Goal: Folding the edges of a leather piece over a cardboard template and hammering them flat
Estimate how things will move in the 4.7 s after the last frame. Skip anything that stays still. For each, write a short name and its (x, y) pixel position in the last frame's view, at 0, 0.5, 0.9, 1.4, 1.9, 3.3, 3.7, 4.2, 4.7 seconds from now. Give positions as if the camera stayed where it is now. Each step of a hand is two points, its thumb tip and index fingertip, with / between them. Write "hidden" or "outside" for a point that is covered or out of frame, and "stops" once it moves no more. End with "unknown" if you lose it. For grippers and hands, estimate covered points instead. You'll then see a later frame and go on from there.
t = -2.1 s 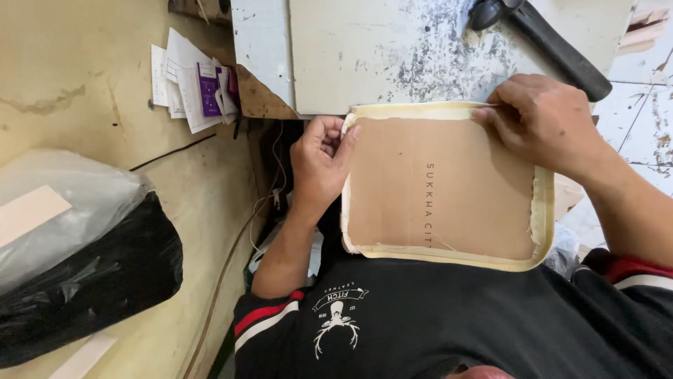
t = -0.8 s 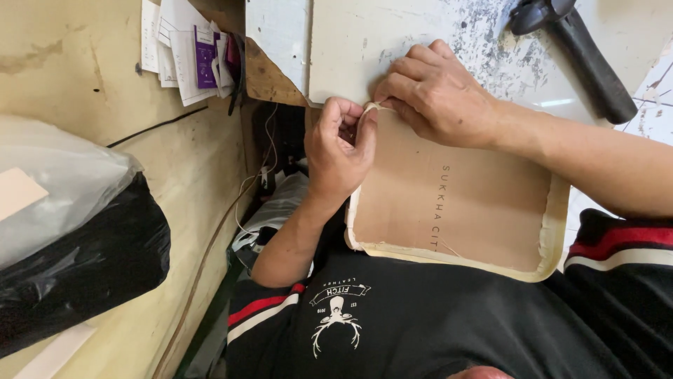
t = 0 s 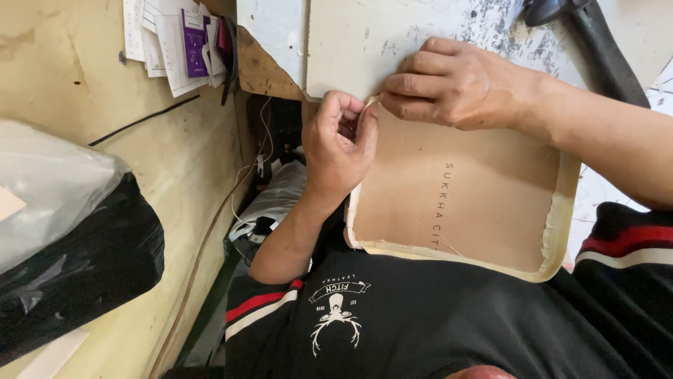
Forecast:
left hand: (373, 108)/(361, 116) (373, 104)/(358, 115) (374, 102)/(359, 114) (371, 102)/(356, 115) (372, 100)/(357, 112) (374, 97)/(356, 111) (376, 99)/(357, 112) (375, 99)/(356, 109) (368, 117)/(365, 94)
right hand: (397, 96)/(387, 99) (422, 93)/(379, 97) (392, 95)/(398, 89) (399, 99)/(382, 91) (395, 98)/(393, 84) (404, 101)/(393, 96) (409, 104)/(385, 96) (414, 99)/(398, 95) (417, 110)/(395, 100)

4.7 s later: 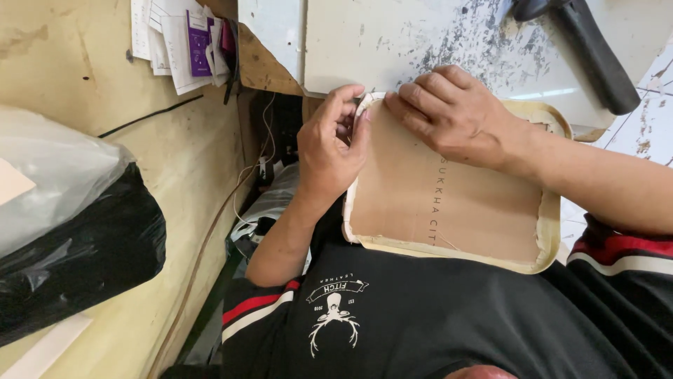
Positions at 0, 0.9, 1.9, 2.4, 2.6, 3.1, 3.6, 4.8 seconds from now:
left hand: (365, 114)/(362, 92) (388, 120)/(383, 93) (400, 115)/(403, 96) (412, 116)/(412, 97) (415, 117)/(421, 94) (435, 124)/(439, 98) (456, 123)/(458, 104) (455, 141)/(481, 109)
right hand: (412, 107)/(390, 97) (415, 96)/(407, 89) (428, 102)/(413, 94) (436, 101)/(434, 104) (458, 102)/(441, 93) (474, 99)/(451, 95) (488, 103)/(481, 106) (527, 114)/(510, 111)

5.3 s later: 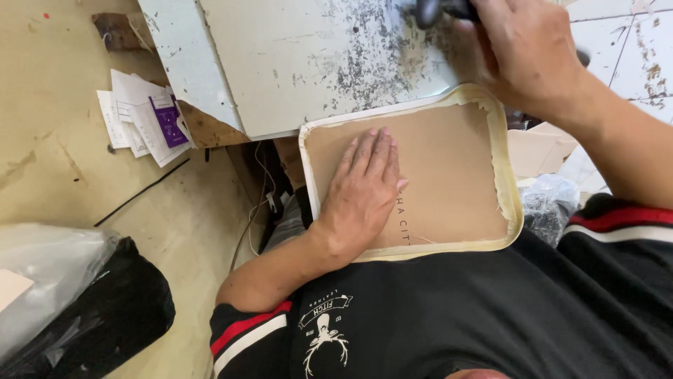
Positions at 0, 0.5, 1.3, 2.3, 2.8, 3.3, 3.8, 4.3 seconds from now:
tan leather panel with cream edging: (408, 179) (411, 180) (410, 178) (405, 182) (407, 181) (361, 189) stops
black-handled hammer: (467, 65) (458, 108) (415, 112) (455, 10) stops
left hand: (405, 178)/(395, 140) (404, 180)/(393, 136) (392, 180)/(384, 139) (365, 135)/(351, 102) (357, 128)/(342, 126) (311, 129)/(298, 132) (380, 129)/(372, 100) (375, 123)/(370, 116)

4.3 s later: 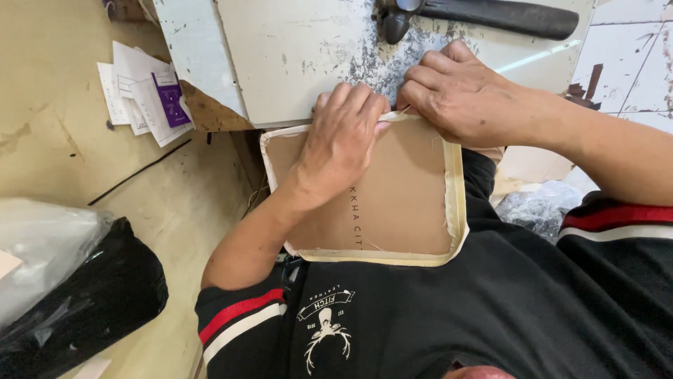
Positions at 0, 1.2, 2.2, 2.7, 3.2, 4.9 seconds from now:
tan leather panel with cream edging: (365, 189) (368, 179) (366, 178) (369, 177) (371, 177) (365, 184)
left hand: (385, 125)/(381, 117) (385, 119)/(384, 97) (394, 116)/(403, 100) (399, 113)/(412, 97) (407, 112)/(414, 91) (396, 159)/(408, 135)
right hand: (416, 105)/(410, 103) (421, 101)/(402, 94) (427, 102)/(425, 100) (436, 102)/(429, 91) (444, 103)/(444, 92) (443, 15)/outside

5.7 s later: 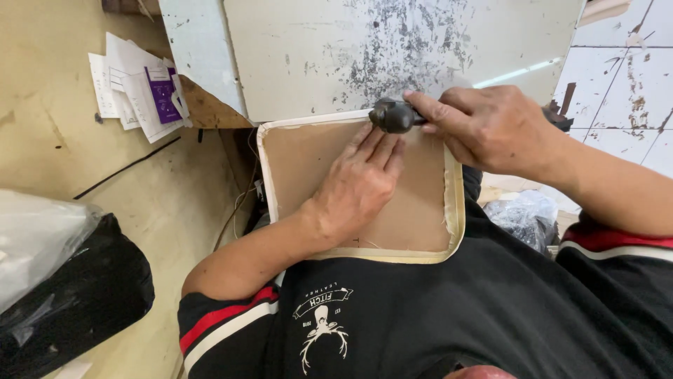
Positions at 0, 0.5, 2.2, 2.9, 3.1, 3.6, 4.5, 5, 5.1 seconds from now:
tan leather panel with cream edging: (362, 187) (364, 186) (366, 165) (370, 217) (367, 224) (381, 205) (387, 199) stops
black-handled hammer: (465, 116) (495, 35) hidden (494, 44) stops
left hand: (389, 168)/(403, 141) (280, 174)/(247, 154) (294, 281)/(187, 249) (299, 223)/(269, 180) (301, 228)/(287, 201) (322, 180)/(305, 161) (341, 140)/(324, 119) stops
right hand: (431, 128)/(412, 95) (455, 36)/(451, 13) (295, 39)/(331, 30) (293, 127)/(296, 124) (292, 144)/(308, 141) (362, 109)/(363, 101) (371, 99)/(365, 90) (332, 103)/(327, 100) (335, 104)/(325, 103)

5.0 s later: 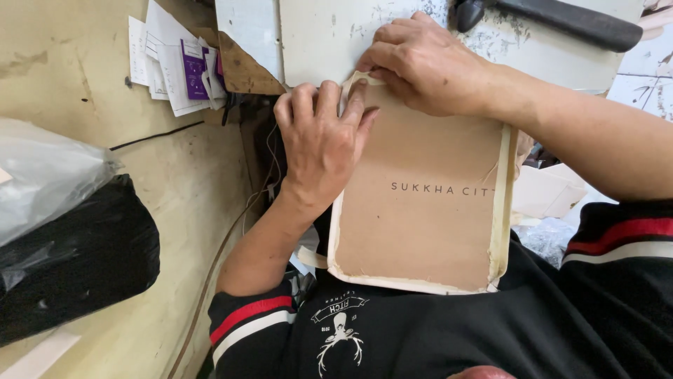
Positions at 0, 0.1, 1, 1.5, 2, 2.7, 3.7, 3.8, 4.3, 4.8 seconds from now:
left hand: (377, 113)/(358, 85) (375, 113)/(358, 88) (354, 97)/(333, 82) (348, 88)/(353, 61) (348, 96)/(366, 73) (344, 98)/(365, 73) (400, 99)/(416, 78) (403, 100)/(417, 75) (413, 109)/(434, 79) (426, 115)/(452, 84)
right hand: (371, 72)/(365, 69) (374, 73)/(364, 72) (379, 73)/(368, 75) (388, 80)/(372, 73) (395, 89)/(378, 77) (429, 87)/(408, 77) (451, 91)/(432, 79) (450, 93)/(436, 81) (473, 97)/(456, 85) (489, 96)/(469, 83)

